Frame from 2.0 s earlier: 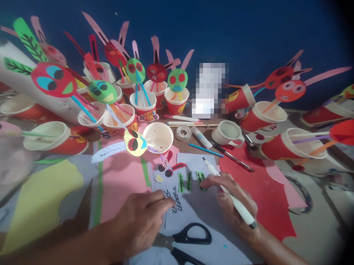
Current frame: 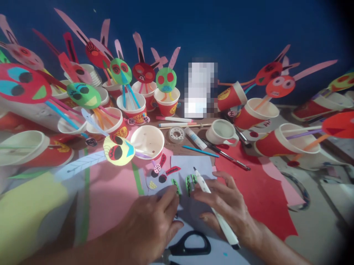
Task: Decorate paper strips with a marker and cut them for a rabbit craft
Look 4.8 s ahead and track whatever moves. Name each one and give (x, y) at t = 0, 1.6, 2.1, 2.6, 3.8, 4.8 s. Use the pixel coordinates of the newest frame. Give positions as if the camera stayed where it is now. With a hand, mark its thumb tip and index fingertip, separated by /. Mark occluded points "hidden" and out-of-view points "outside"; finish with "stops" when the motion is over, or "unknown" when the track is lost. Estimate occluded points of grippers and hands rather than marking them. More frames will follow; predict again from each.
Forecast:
white marker pen: (215, 207) (241, 178) (231, 186) (220, 194) (180, 169) (181, 171)
left hand: (178, 220)/(180, 204) (168, 210)/(186, 199) (179, 239)/(184, 243) unknown
right hand: (199, 214)/(194, 199) (231, 177)/(226, 167) (213, 187)/(213, 181) (204, 193)/(201, 194) (183, 177)/(170, 172) (180, 178)/(168, 174)

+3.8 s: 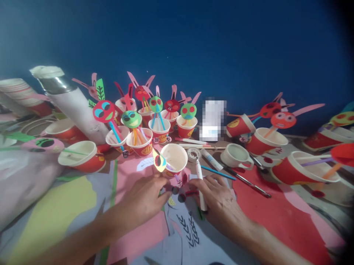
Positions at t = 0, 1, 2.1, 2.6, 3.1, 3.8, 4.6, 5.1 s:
white marker pen: (201, 185) (203, 187) (269, 176) (246, 179) (228, 181) (241, 176) (228, 180) (241, 173)
pale blue paper rabbit face with red ears: (176, 196) (176, 199) (199, 210) (198, 205) (205, 207) (196, 202) (199, 195) (206, 176)
left hand: (169, 188)/(170, 191) (169, 183)/(169, 191) (194, 199)/(187, 204) (197, 198)/(187, 202) (198, 204)/(188, 208) (191, 198)/(179, 205) (184, 193)/(180, 203) (199, 230)/(196, 244)
right hand: (203, 195)/(191, 188) (201, 195)/(191, 189) (244, 175)/(242, 163) unknown

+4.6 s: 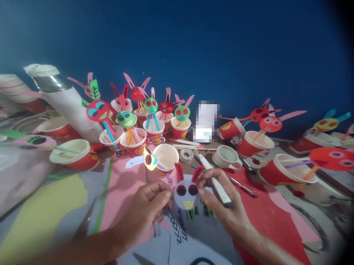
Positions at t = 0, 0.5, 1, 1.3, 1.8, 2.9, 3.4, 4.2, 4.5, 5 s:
white marker pen: (214, 180) (226, 174) (222, 184) (231, 181) (233, 202) (227, 201) (226, 202) (225, 204) (224, 201) (223, 201)
pale blue paper rabbit face with red ears: (187, 194) (195, 176) (192, 202) (189, 214) hidden (138, 200) (138, 198) (139, 201) (138, 199) (140, 203)
left hand: (172, 192)/(168, 202) (185, 228)/(181, 241) (186, 209)/(181, 215) (184, 220)/(180, 226) unknown
right hand: (202, 185)/(206, 181) (209, 172)/(214, 169) (208, 193)/(211, 185) (218, 183)/(216, 180) (220, 207)/(215, 197) (217, 206)/(210, 198) (217, 206)/(210, 199) (214, 208)/(208, 200) (215, 206)/(207, 199) (216, 206)/(208, 199)

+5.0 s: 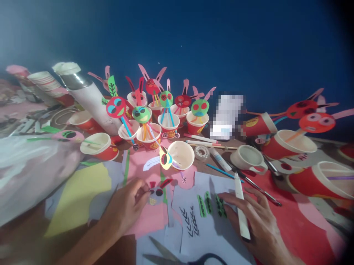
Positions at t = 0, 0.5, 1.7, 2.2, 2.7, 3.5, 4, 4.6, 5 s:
white marker pen: (241, 206) (256, 204) (261, 186) (252, 186) (252, 194) (228, 196) (235, 199) (250, 234) (213, 234)
pale blue paper rabbit face with red ears: (155, 194) (199, 231) (231, 187) (229, 190) (225, 188) (213, 184) (211, 181) stops
black marker cap: hidden hidden hidden hidden hidden hidden hidden (180, 233) (188, 234)
left hand: (147, 192)/(145, 194) (191, 225)/(185, 224) (205, 243)/(214, 247) unknown
right hand: (232, 209)/(223, 201) (237, 207)/(236, 203) (249, 191)/(246, 184) (244, 189)/(239, 182) (239, 194)/(235, 189) (230, 201)/(214, 192) (232, 204)/(218, 193) (229, 241)/(227, 231) (201, 260)/(202, 254)

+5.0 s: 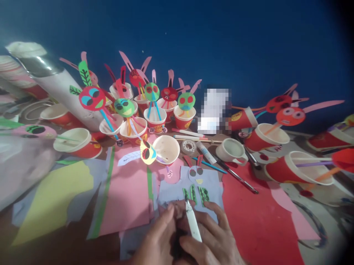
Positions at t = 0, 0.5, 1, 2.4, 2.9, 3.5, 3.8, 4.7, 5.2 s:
white marker pen: (194, 224) (198, 215) (249, 199) (236, 200) (236, 198) (237, 197) (241, 201) (231, 191) (229, 190)
black marker cap: (170, 227) (180, 228) hidden (155, 186) stops
left hand: (170, 199)/(196, 207) (182, 233)/(185, 209) (155, 188)/(164, 181) (202, 214)/(204, 196) (202, 216)/(203, 200) (205, 218)/(203, 201) (207, 217)/(201, 205) stops
right hand: (181, 250)/(183, 244) (194, 243)/(187, 237) (247, 193)/(225, 184) (223, 192)/(215, 192) (224, 190)/(217, 191) (225, 192)/(218, 188) (235, 198)/(217, 185) (213, 183)/(214, 182) (210, 182)/(211, 187)

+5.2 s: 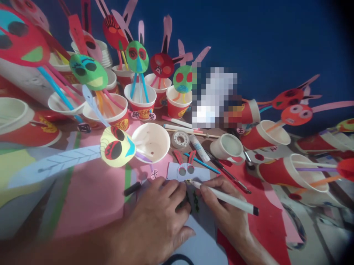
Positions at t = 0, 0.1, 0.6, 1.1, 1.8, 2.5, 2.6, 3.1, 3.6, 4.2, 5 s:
white marker pen: (225, 197) (224, 198) (221, 199) (222, 201) (223, 200) (227, 201) (227, 201) (233, 202) (228, 199) (228, 201) (231, 198)
right hand: (202, 185)/(203, 191) (202, 186)/(202, 190) (199, 186)/(200, 190) (200, 187)/(201, 192) (201, 186)/(202, 192) (202, 186)/(204, 192) (202, 186)/(204, 191) (208, 187)/(210, 190) (204, 185)/(206, 191) (204, 186)/(206, 193) (207, 184)/(209, 188)

